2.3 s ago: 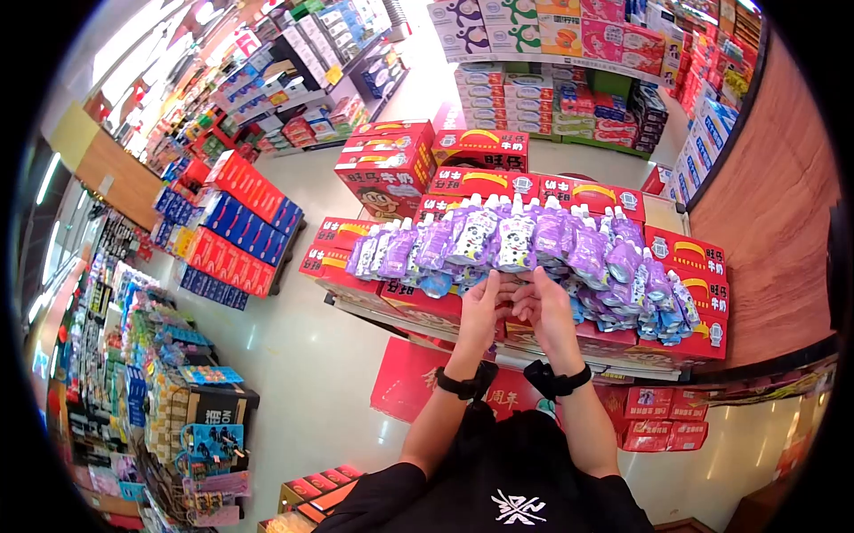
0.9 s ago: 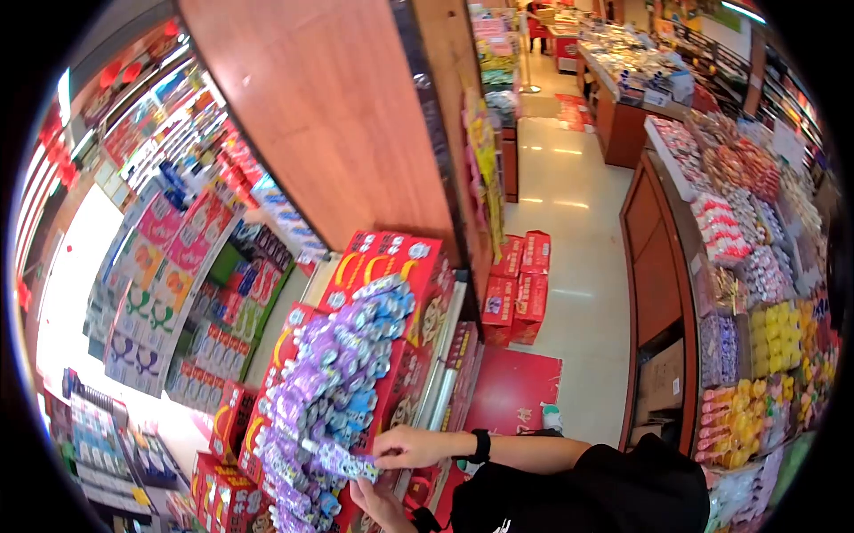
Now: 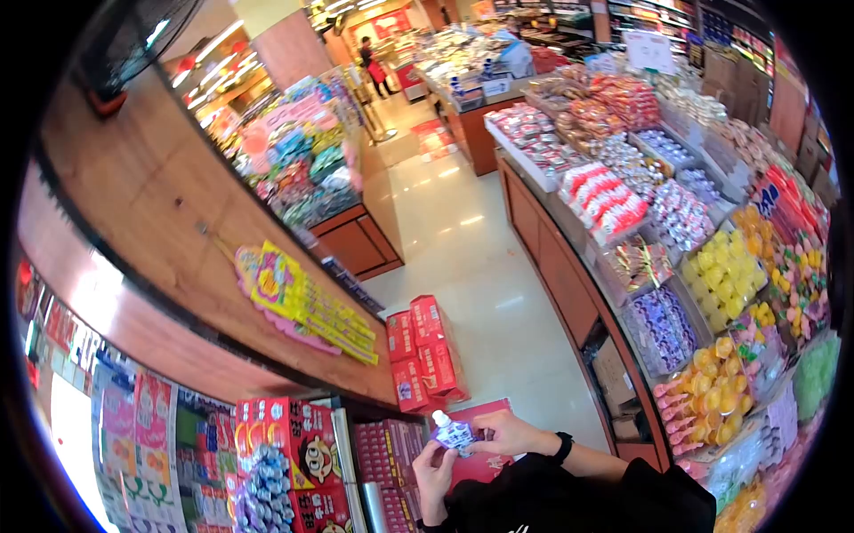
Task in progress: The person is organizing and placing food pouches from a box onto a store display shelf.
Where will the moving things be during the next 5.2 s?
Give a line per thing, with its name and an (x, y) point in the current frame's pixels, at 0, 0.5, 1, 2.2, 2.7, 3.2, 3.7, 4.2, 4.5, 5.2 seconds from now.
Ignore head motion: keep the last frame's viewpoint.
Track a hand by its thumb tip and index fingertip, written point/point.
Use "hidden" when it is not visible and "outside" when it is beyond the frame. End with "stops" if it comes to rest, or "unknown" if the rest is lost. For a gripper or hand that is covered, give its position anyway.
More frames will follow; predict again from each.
purple spouted drink pouch: (455, 434) (537, 346) (522, 270) (580, 182) (610, 167) (643, 134) (716, 129) (724, 177) stops
left hand: (453, 447)/(450, 438) (526, 360)/(526, 348) (514, 281)/(517, 275) (571, 186)/(574, 186) (599, 170)/(601, 172) (633, 129)/(636, 131) (708, 127)/(709, 128) (719, 178)/(719, 171) (718, 182)/(717, 176) (710, 177)/(708, 163)
right hand: (468, 449)/(472, 436) (537, 365)/(538, 357) (519, 280)/(523, 276) (575, 186)/(579, 189) (603, 171)/(608, 176) (637, 134)/(641, 139) (712, 127)/(713, 131) (725, 174)/(728, 180) (722, 189)/(724, 191) (716, 179)/(717, 184)

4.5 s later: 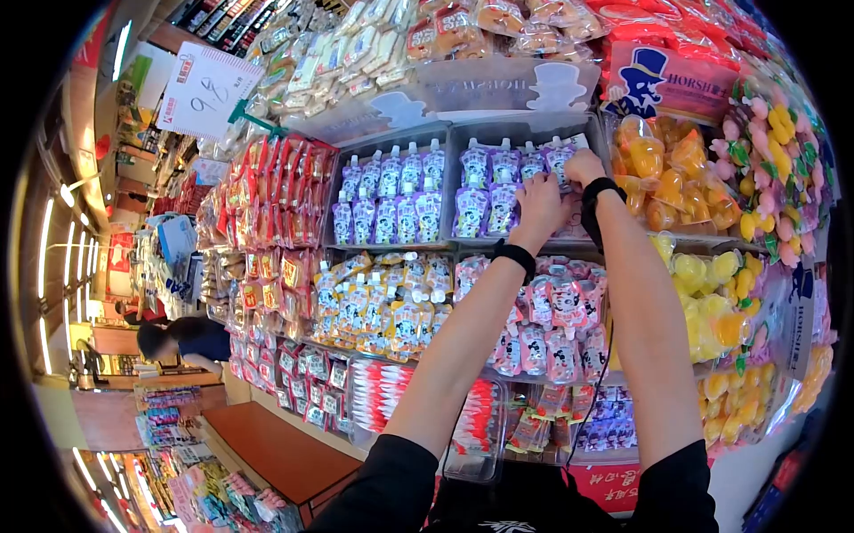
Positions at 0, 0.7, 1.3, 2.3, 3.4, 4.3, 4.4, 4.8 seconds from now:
purple spouted drink pouch: hidden hidden (522, 170) (534, 204) hidden hidden hidden hidden
left hand: (569, 194)/(553, 175) (553, 214)/(522, 185) (534, 191)/(502, 162) (536, 217)/(515, 198) (536, 268)/(513, 251) outside outside outside
right hand: (569, 171)/(571, 162) (556, 185)/(559, 181) (549, 185)/(551, 196) (538, 181)/(545, 183) (591, 192)/(585, 173) outside outside outside

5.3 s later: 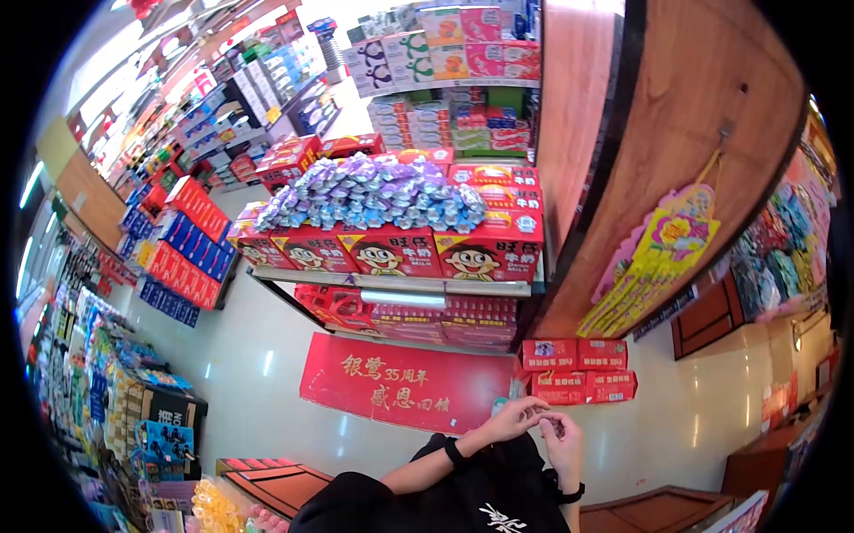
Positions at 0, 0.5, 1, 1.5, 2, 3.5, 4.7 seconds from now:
purple spouted drink pouch: (471, 203) (471, 203) (471, 203) (470, 196) (478, 179) (638, 492) hidden
left hand: (541, 414)/(548, 403) (508, 341)/(509, 338) (480, 205)/(457, 191) (475, 211)/(456, 190) (474, 212)/(469, 191) (633, 490)/(641, 483) unknown
right hand: (545, 418)/(545, 414) (542, 322)/(540, 319) (495, 187)/(499, 187) (472, 186)/(478, 194) (475, 176)/(483, 173) (631, 498)/(638, 500) unknown

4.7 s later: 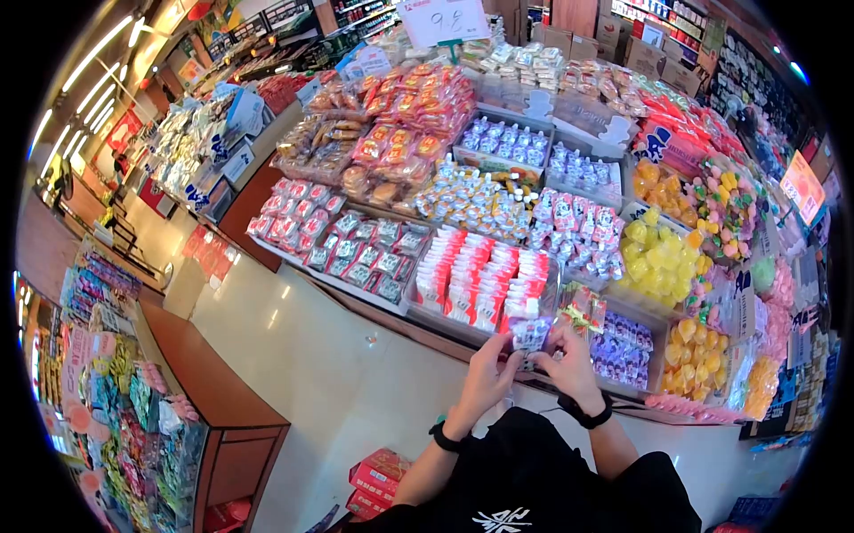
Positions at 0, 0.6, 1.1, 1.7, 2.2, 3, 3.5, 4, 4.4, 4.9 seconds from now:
purple spouted drink pouch: (530, 334) (641, 123) (621, 159) (612, 167) (615, 147) hidden hidden hidden hidden hidden
left hand: (521, 349)/(516, 332) (639, 140)/(632, 130) (627, 181)/(610, 166) (621, 186)/(609, 170) (621, 185)/(613, 166) (588, 482)/(583, 480) outside outside unknown
right hand: (534, 352)/(552, 342) (638, 137)/(641, 130) (619, 165)/(621, 167) (613, 174)/(616, 176) (644, 184)/(640, 179) (652, 486)/(648, 491) outside outside unknown

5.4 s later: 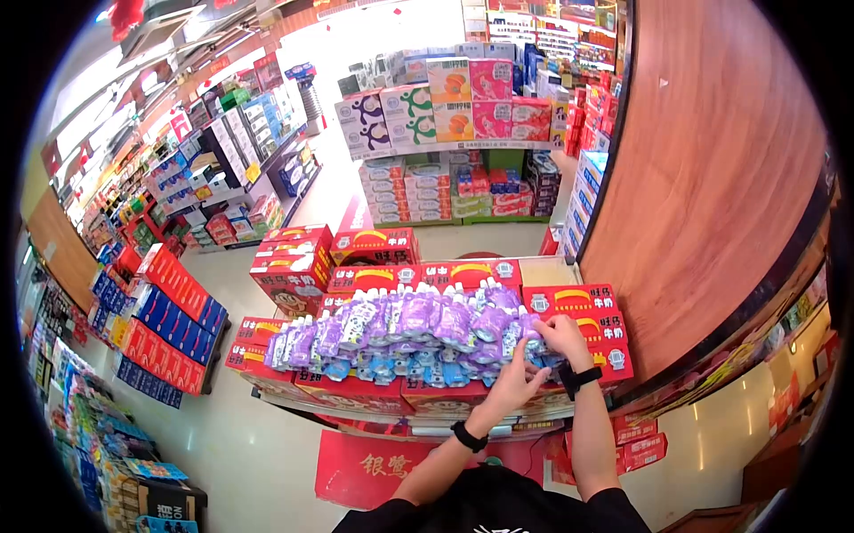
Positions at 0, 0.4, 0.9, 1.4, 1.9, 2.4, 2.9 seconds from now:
purple spouted drink pouch: (531, 329) (535, 324) (539, 369) (551, 427) (604, 489) outside outside
left hand: (548, 368)/(525, 334) (544, 368)/(527, 333) (529, 383)/(533, 367) (547, 430)/(558, 427) (603, 493)/(613, 483) outside outside
right hand: (536, 318)/(546, 329) (539, 316)/(542, 327) (536, 381)/(544, 383) (555, 439)/(566, 434) (604, 499)/(610, 497) outside outside

